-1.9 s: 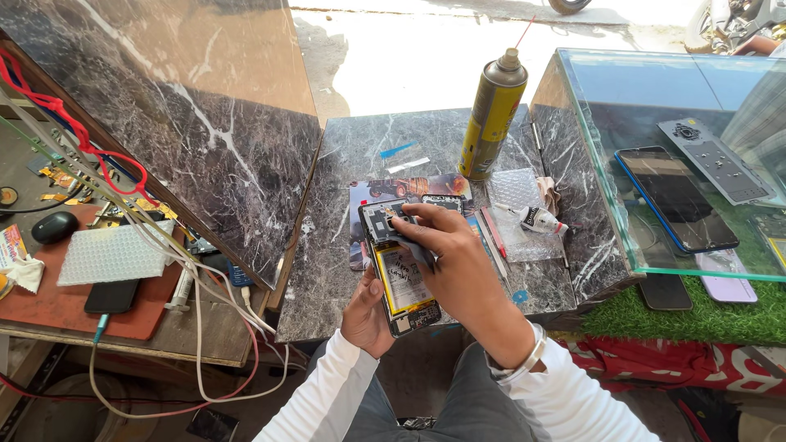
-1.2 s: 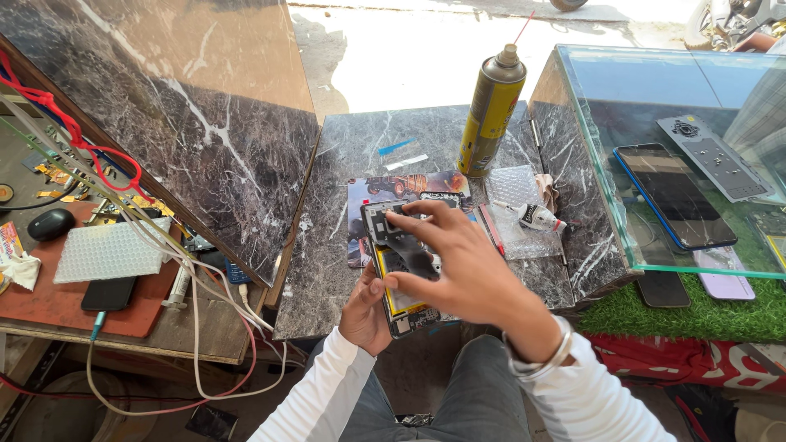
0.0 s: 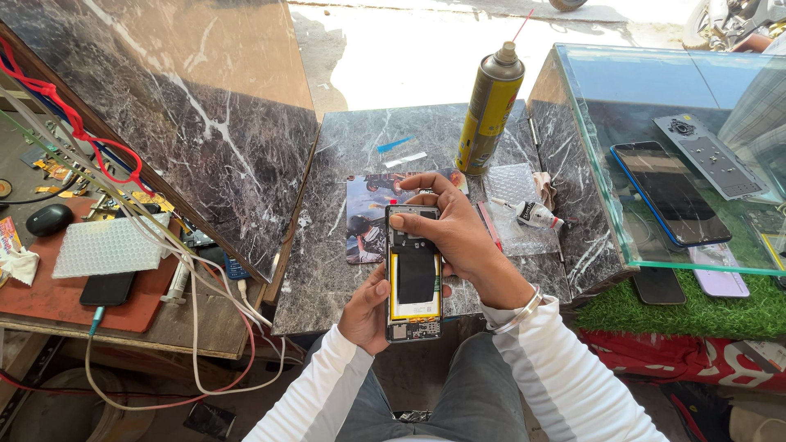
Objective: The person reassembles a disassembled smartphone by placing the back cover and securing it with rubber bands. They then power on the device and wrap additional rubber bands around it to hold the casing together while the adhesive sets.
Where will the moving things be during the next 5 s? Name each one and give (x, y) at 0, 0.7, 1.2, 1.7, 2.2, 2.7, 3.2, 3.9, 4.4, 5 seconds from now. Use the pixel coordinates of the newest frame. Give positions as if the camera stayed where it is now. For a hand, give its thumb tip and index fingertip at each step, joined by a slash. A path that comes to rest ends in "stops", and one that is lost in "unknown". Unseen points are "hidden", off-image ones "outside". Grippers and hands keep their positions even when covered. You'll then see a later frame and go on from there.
opened smartphone: (414, 274) (363, 296) (378, 293) (362, 285) (379, 291) (362, 298) (271, 228) (232, 227) (205, 230) (170, 228)
left hand: (385, 284)/(422, 251) (352, 264)/(367, 245) (366, 263)/(372, 240) (345, 252)/(363, 232) (365, 252)/(385, 239) (348, 266)/(369, 251) (254, 197)/(289, 197) (213, 196)/(244, 197) (179, 198)/(218, 195) (144, 191)/(181, 188)
right hand: (395, 223)/(402, 188) (367, 238)/(354, 209) (376, 233)/(366, 211) (390, 223)/(389, 202) (403, 235)/(413, 211) (441, 295)/(444, 284) (492, 319)/(495, 307) (470, 274)/(469, 266) (468, 281)/(473, 272) (472, 337)/(474, 326)

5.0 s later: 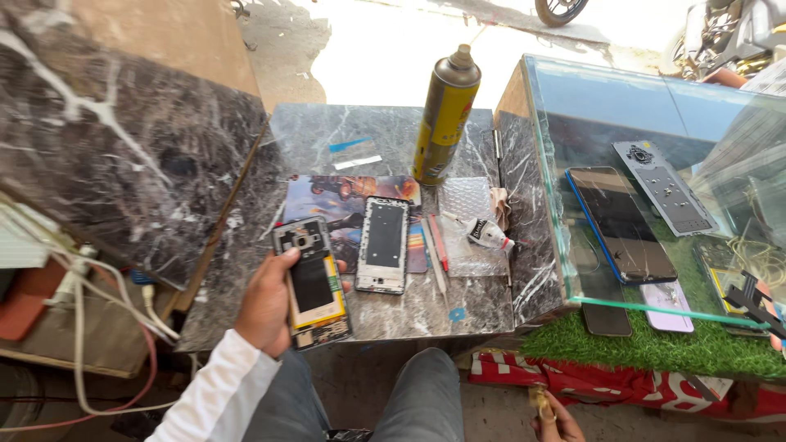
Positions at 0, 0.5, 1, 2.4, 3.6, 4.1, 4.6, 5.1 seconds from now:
opened smartphone: (312, 282) (314, 287) (319, 285) (345, 348) (311, 285) (353, 392) (369, 412) (370, 401)
bunch of yellow rubber bands: (540, 403) (382, 257) (395, 249) stops
yellow rubber band: hidden hidden hidden (413, 268) (395, 355) (372, 363) (389, 388) (398, 375)
left hand: (293, 249)/(319, 244) (299, 256)/(320, 245) (302, 255)/(324, 241) (334, 314)/(353, 293) (265, 277)/(278, 250) (344, 404)/(343, 378) (366, 410)/(365, 389) (372, 410)/(366, 379)
right hand: (544, 378)/(542, 367) (381, 250)/(382, 242) (400, 232)/(395, 217) (384, 323)/(392, 247) (491, 356)/(423, 337) (431, 409)/(373, 342) (405, 398)/(378, 346) (396, 398)/(393, 352)

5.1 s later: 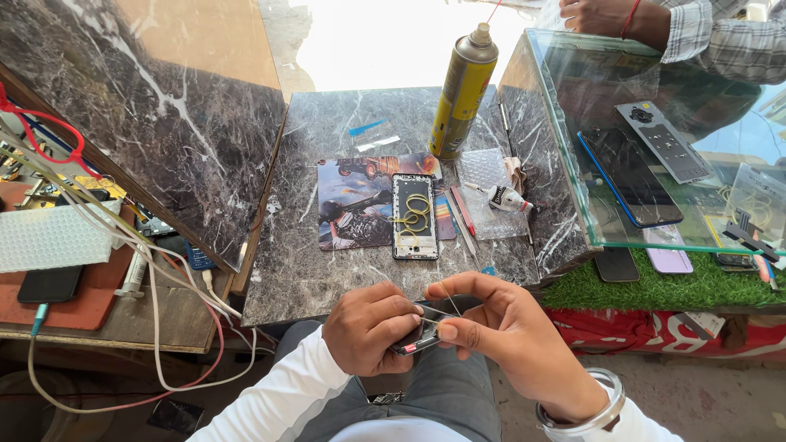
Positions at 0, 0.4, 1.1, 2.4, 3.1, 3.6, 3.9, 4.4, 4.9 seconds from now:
opened smartphone: (420, 336) (426, 331) (408, 315) (408, 305) (406, 302) (406, 300) (407, 302) (374, 274) (356, 256)
yellow rubber band: (442, 312) (446, 319) hidden (421, 302) (418, 301) (421, 299) (423, 300) (386, 268) (363, 250)
left hand: (421, 346)/(414, 318) (421, 355)/(415, 317) (410, 323)/(405, 300) (394, 278)/(411, 265) (386, 269)/(407, 256) (386, 263)/(403, 249) (389, 267)/(405, 253) (342, 234)/(360, 219) (318, 225)/(333, 210)
right hand: (446, 328)/(433, 295) (443, 334)/(434, 299) (446, 309)/(444, 283) (432, 266)/(428, 245) (453, 260)/(443, 229) (439, 265)/(427, 248) (433, 263)/(425, 252) (449, 267)/(411, 263) (416, 319)/(434, 301)

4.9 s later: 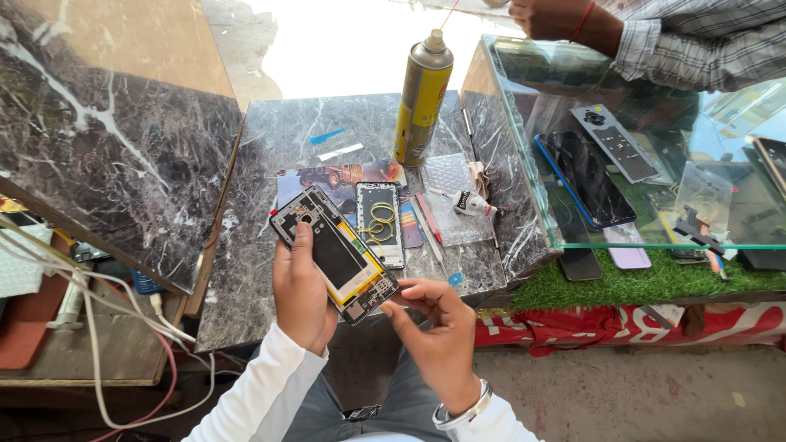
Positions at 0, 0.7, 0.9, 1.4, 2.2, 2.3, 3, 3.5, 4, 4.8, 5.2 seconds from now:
left hand: (298, 228)/(311, 213) (301, 227)/(314, 220) (312, 228)/(329, 227) (309, 226)/(327, 224) (308, 231)/(322, 225) (307, 233)/(321, 225) (306, 231)/(321, 225) (311, 234)/(328, 230) (306, 237)/(320, 233) (302, 238)/(318, 231) (295, 243)/(308, 232)
right hand: (390, 308)/(405, 291) (398, 294)/(406, 282) (403, 291)/(415, 270) (407, 287)/(404, 266) (411, 292)/(408, 273) (410, 293)/(407, 275) (412, 290)/(408, 274) (408, 300)/(416, 270) (407, 300)/(413, 280) (409, 300)/(417, 283) (404, 298)/(410, 289)

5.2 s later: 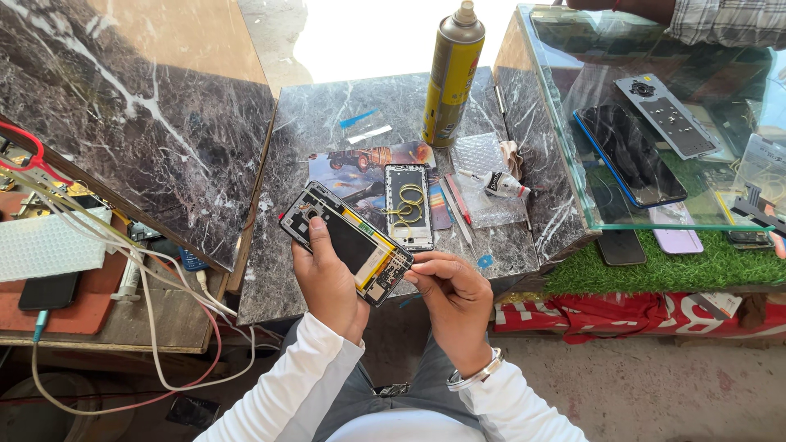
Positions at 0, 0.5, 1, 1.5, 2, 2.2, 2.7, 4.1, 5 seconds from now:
opened smartphone: (346, 243) (344, 241) (361, 234) (400, 276) (390, 276) (384, 275) (395, 260) (352, 245) (349, 246)
yellow rubber band: (355, 232) (351, 230) (366, 217) (370, 253) (375, 300) (375, 308) (373, 262) (332, 256) (329, 255)
left hand: (313, 224)/(325, 215) (309, 222)/(317, 212) (328, 226)/(332, 215) (378, 296)/(380, 258) (351, 270)/(385, 266) (365, 269)/(387, 273) (336, 264)/(333, 219) (342, 235)/(353, 224) (334, 238)/(348, 217)
right hand: (411, 275)/(417, 267) (409, 273)/(412, 266) (405, 265)/(426, 226) (422, 244)/(434, 189) (439, 314)/(451, 262) (460, 256)/(417, 246) (422, 285)/(397, 250) (436, 275)/(410, 249) (430, 287)/(417, 263)

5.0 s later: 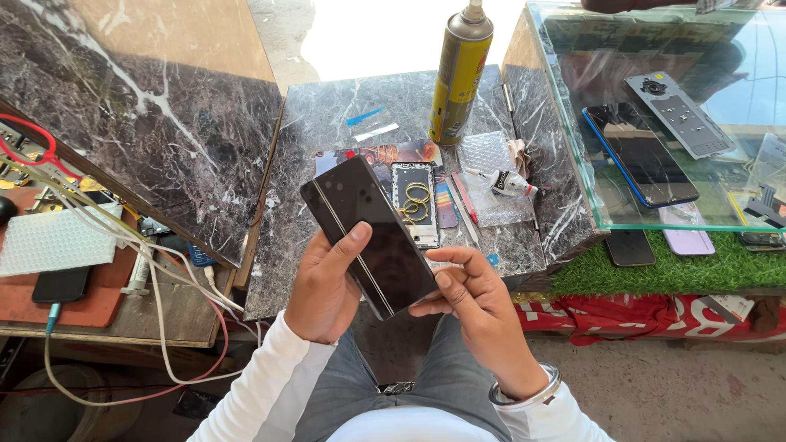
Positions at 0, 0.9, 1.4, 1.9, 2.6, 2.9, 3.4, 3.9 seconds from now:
opened smartphone: (370, 237) (373, 264) (368, 268) (345, 274) (332, 269) (341, 269) (360, 304) (352, 332)
yellow rubber band: (351, 246) (352, 268) (347, 269) (326, 279) (313, 275) (321, 269) (339, 302) (332, 328)
yellow rubber band: hidden hidden hidden hidden hidden (425, 200) (393, 225) hidden
left hand: (358, 229)/(370, 211) (376, 259)/(385, 231) (375, 261)/(386, 247) (358, 268)/(372, 257) (348, 262)/(360, 249) (357, 263)/(369, 248) (374, 298)/(392, 279) (358, 317)/(382, 304)
right hand: (443, 276)/(430, 255) (447, 294)/(441, 274) (442, 294)/(439, 269) (440, 262)/(441, 243) (421, 225)/(419, 217) (422, 200)/(423, 198) (399, 232)/(393, 238) (489, 223)/(453, 201)

